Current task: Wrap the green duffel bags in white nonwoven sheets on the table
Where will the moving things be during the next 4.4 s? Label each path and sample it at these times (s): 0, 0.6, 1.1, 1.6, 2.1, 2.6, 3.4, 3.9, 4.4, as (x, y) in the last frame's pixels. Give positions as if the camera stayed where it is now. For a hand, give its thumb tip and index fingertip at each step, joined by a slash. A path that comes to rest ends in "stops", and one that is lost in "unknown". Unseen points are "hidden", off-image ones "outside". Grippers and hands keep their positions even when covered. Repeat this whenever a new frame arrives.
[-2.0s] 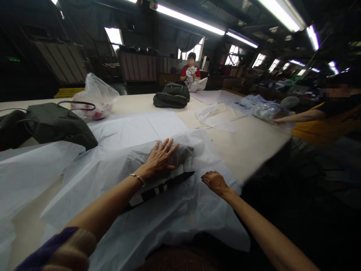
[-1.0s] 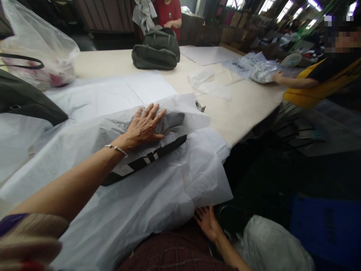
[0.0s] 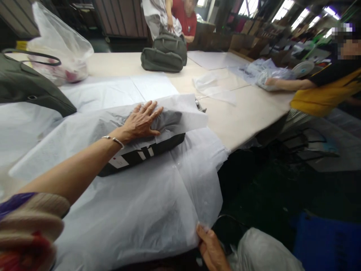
white nonwoven sheet: (141, 192) (129, 176) (121, 155) (126, 144) (108, 140) (98, 144) (95, 138) (113, 130) (128, 127)
right hand: (198, 226)/(193, 225) (193, 175)/(196, 173) (147, 91)/(152, 98) (149, 93)/(152, 99) (150, 97)/(152, 100) (151, 97)/(153, 99) (151, 96)/(150, 100) (172, 91)/(175, 90) (197, 106)/(197, 113)

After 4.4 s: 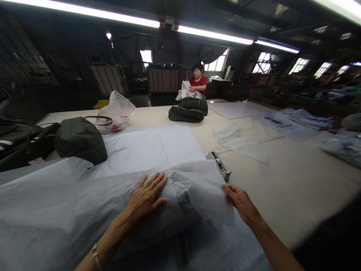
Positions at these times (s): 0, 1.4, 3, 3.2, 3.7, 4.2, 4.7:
white nonwoven sheet: (141, 207) (137, 199) (162, 193) (170, 189) (173, 190) (165, 196) (155, 204)
left hand: (165, 199)/(167, 178) (167, 201)/(167, 179) (162, 197)/(165, 178) (162, 196)/(165, 177) (159, 195)/(160, 176) unknown
right hand: (223, 186)/(222, 190) (165, 172)/(166, 167) (176, 167)/(176, 165) (216, 157)/(212, 160) (223, 165)/(224, 168) (231, 171)/(234, 174) (231, 165)/(233, 167)

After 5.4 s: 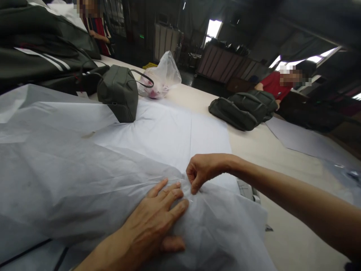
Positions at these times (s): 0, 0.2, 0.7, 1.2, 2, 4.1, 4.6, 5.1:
white nonwoven sheet: (147, 207) (151, 207) (154, 208) (115, 207) (88, 211) hidden (135, 208) (118, 220)
left hand: (187, 250)/(189, 206) (185, 250)/(189, 207) (186, 251)/(188, 205) (187, 250)/(182, 213) (104, 157)/(100, 156) unknown
right hand: (194, 195)/(196, 187) (192, 194)/(189, 177) (195, 185)/(182, 168) (172, 199)/(171, 177) (103, 207)/(111, 172) (270, 229)/(273, 237) unknown

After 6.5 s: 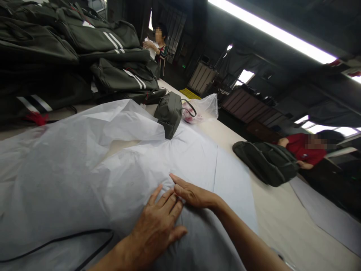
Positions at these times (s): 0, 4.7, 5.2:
white nonwoven sheet: (164, 211) outside outside
white nonwoven sheet: (62, 162) (31, 197) (79, 205)
left hand: (187, 229)/(185, 203) (86, 239)/(120, 211) unknown
right hand: (176, 186)/(171, 175) outside/(187, 266) (189, 200)/(184, 193)

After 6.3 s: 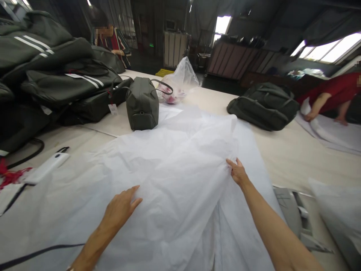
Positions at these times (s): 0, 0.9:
left hand: (137, 197)/(137, 188) (137, 219)/(139, 215)
right hand: (226, 160)/(231, 156) (239, 171)/(242, 173)

